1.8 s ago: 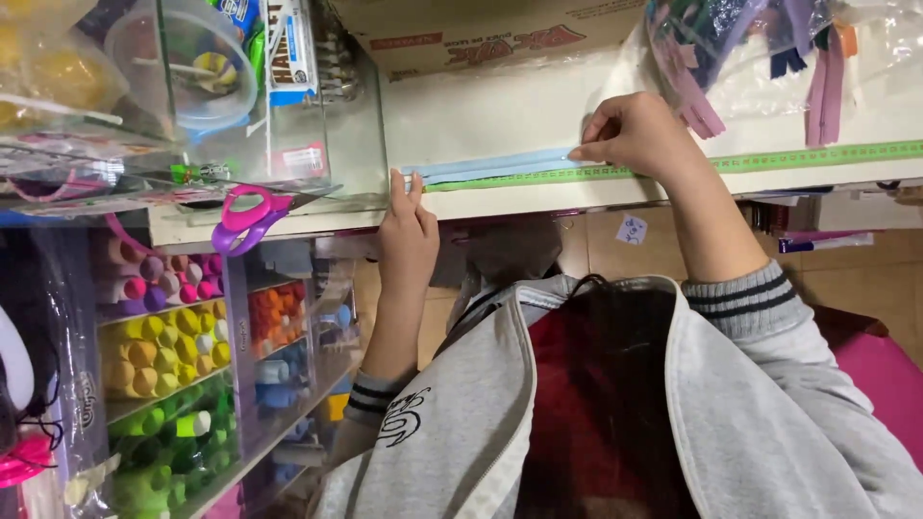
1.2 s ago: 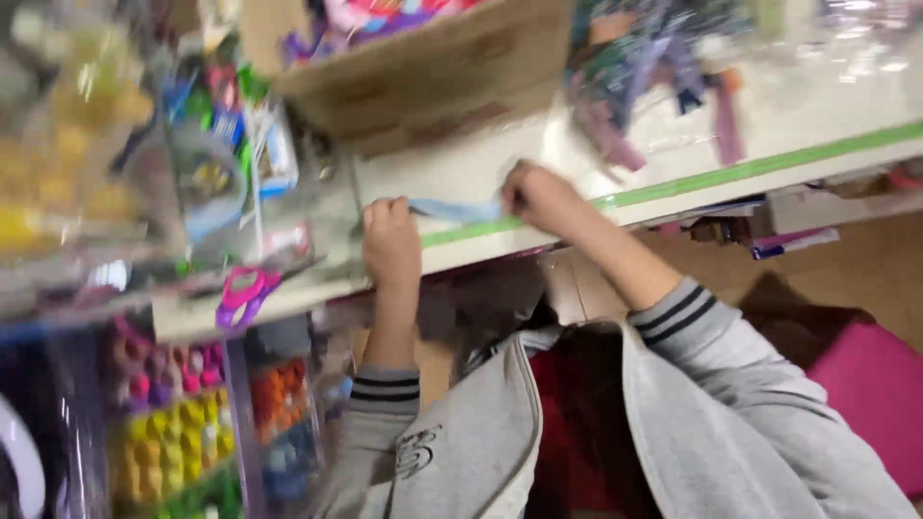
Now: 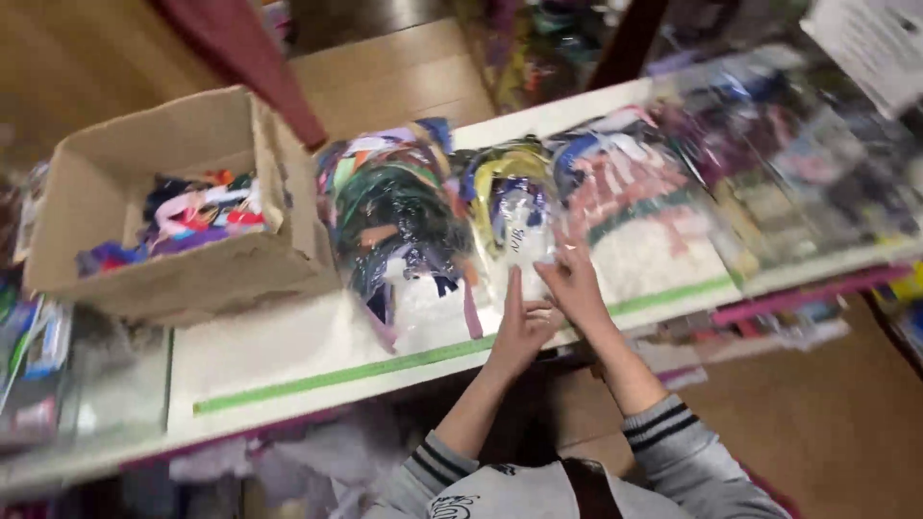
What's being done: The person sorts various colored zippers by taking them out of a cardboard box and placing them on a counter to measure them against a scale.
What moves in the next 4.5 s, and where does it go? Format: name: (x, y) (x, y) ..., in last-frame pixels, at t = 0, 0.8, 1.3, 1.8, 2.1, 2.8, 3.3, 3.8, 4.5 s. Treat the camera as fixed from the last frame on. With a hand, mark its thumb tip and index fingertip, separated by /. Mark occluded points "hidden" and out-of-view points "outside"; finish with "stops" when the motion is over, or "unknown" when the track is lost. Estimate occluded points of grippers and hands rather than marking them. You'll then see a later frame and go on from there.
light blue zipper: (539, 223) (539, 244) stops
light pink zipper: (180, 211) (180, 211) (180, 211) (178, 196) (164, 193) (21, 202) (181, 331) (249, 391) (236, 414)
left hand: (561, 319)/(518, 271) (280, 368)/(266, 338) (23, 205)/(17, 192) (199, 212)/(188, 205) (178, 205)/(164, 205) outside (163, 382)/(163, 367) (242, 430)/(240, 406) (226, 402)/(223, 400)
right hand: (536, 265)/(550, 236) (316, 383)/(302, 379) (123, 241)/(111, 230) (185, 192)/(204, 181) (179, 186)/(193, 178) (102, 202)/(84, 171) (231, 324)/(219, 318) (266, 342)/(259, 343) (242, 378)/(243, 380)

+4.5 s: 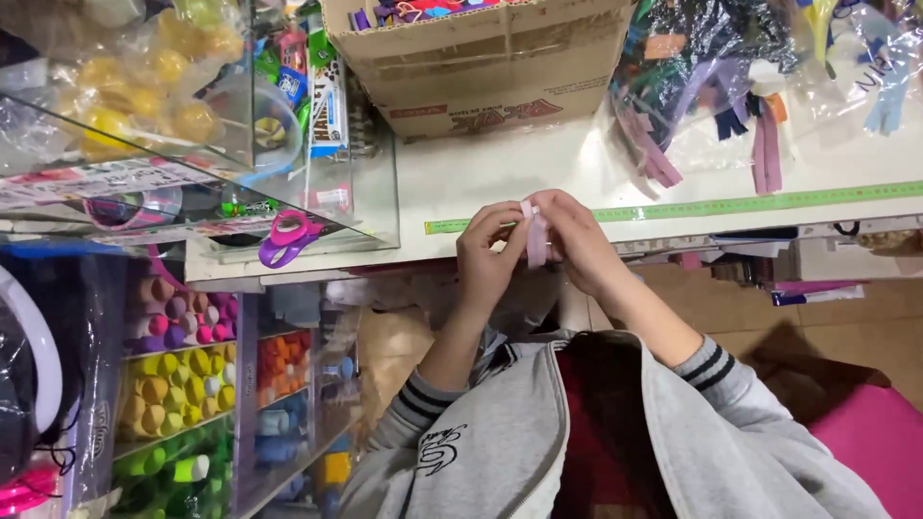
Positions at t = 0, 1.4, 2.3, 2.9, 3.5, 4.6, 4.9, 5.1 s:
light pink zipper: (535, 236) (473, 226) (444, 211) (502, 205) (505, 203) (702, 86) (701, 74) (701, 74)
left hand: (527, 222)/(526, 218) (446, 243)/(447, 234) (421, 245)/(415, 213) (425, 242)/(418, 213) (436, 218)/(429, 200) (627, 211)/(636, 201) (529, 166)/(538, 152) (436, 116)/(441, 101)
right hand: (543, 198)/(526, 203) (477, 230)/(482, 239) (439, 215)/(472, 214) (560, 193)/(598, 208) (569, 204)/(572, 194) (711, 106)/(758, 69) (702, 183)/(704, 186) (608, 182)/(613, 164)

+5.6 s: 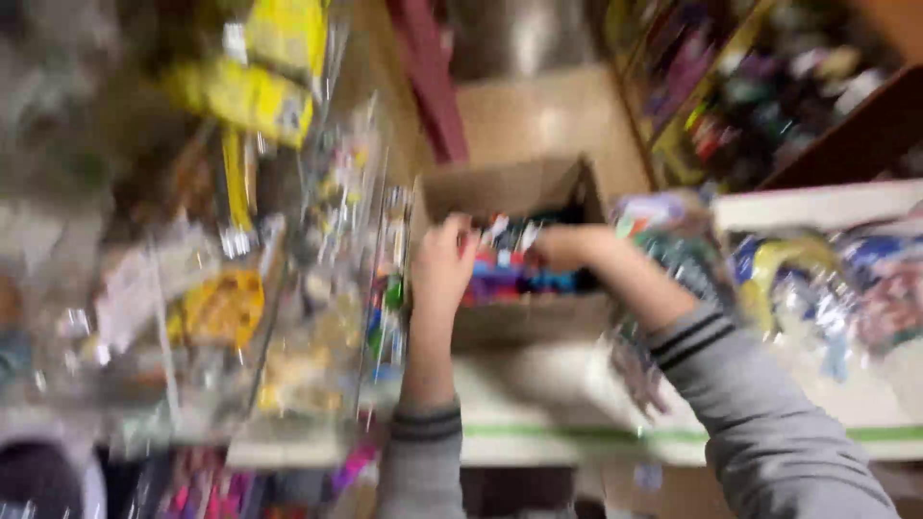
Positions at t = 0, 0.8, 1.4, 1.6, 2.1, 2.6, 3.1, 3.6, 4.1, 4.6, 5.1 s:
red zipper: (526, 262) (535, 240) (560, 232) (563, 298) (499, 399) (514, 439) (526, 453) (530, 463) (478, 414) (467, 415) (502, 411)
left hand: (478, 237)/(469, 230) (490, 269)/(478, 255) (502, 294)/(502, 274) (486, 337)/(481, 322) (471, 393)/(453, 377) (510, 436)/(502, 426) (501, 443)/(504, 437) (495, 437)/(497, 448) (398, 468)/(418, 450) (438, 445)/(434, 419) (446, 436)/(443, 415)
right hand: (548, 256)/(545, 259) (528, 232)/(518, 210) (605, 220)/(631, 199) (631, 288)/(644, 280) (543, 415)/(551, 400) (506, 423)/(508, 422) (518, 434)/(518, 431) (513, 460)/(515, 451) (468, 416)/(472, 413) (461, 409)/(468, 408) (508, 415)/(519, 408)

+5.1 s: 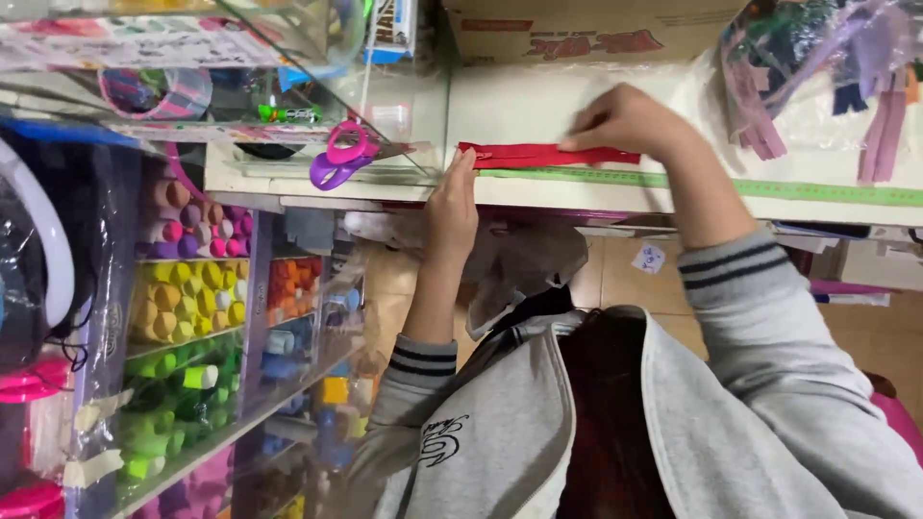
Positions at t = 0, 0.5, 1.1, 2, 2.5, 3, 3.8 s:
red zipper: (545, 154) (549, 160) (545, 155) outside outside outside outside
clear bag of green and multicolored zippers: (822, 50) (822, 50) (822, 50) (822, 50) (822, 50) (822, 50) outside
left hand: (473, 176)/(471, 151) (470, 173)/(471, 152) (478, 162)/(470, 151) outside outside outside (700, 134)/(721, 100)
right hand: (560, 150)/(574, 146) (619, 156)/(645, 159) (617, 165)/(628, 156) outside outside outside outside

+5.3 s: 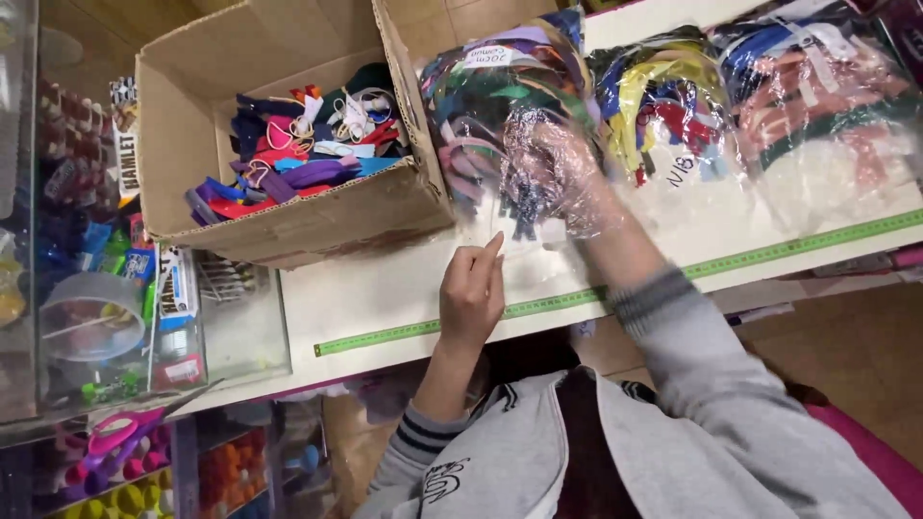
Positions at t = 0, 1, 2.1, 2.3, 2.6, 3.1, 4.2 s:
clear bag of pink and blue zippers: (815, 108) (815, 108) (815, 108) (815, 108) (815, 108) (813, 74) (790, 53)
left hand: (495, 259)/(501, 236) (558, 238)/(591, 217) (580, 255)/(601, 226) (700, 288)/(734, 257) (881, 251)/(917, 233) (873, 212)/(909, 196) (763, 228)/(840, 212)
right hand: (555, 122)/(519, 122) (518, 62)/(516, 58) (567, 226)/(567, 198) (661, 293)/(660, 284) (868, 240)/(866, 204) (749, 146)/(738, 127) (846, 154)/(833, 131)

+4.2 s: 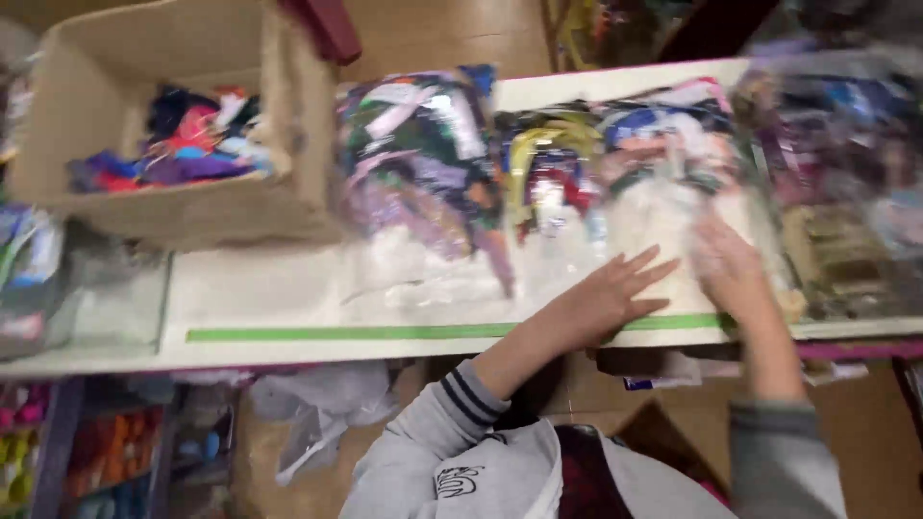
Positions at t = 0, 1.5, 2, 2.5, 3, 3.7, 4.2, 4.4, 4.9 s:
purple zipper: (195, 169) (195, 169) (181, 142) (86, 36) (127, 286) (127, 364) (117, 396) (118, 406) (132, 422)
left hand: (615, 302)/(669, 302) (81, 144)/(102, 138) (70, 147)/(94, 139) (25, 161)/outside (12, 255)/outside (98, 352)/(57, 332) (113, 386)/(90, 379) (104, 382)/(102, 383) (146, 396)/(133, 398)
right hand: (704, 250)/(697, 227) (221, 141)/(222, 141) (190, 151)/(206, 139) (68, 45)/(82, 43) (182, 276)/(188, 275) (141, 351)/(151, 337) (127, 396)/(123, 381) (122, 409)/(119, 395) (121, 405)/(117, 398)

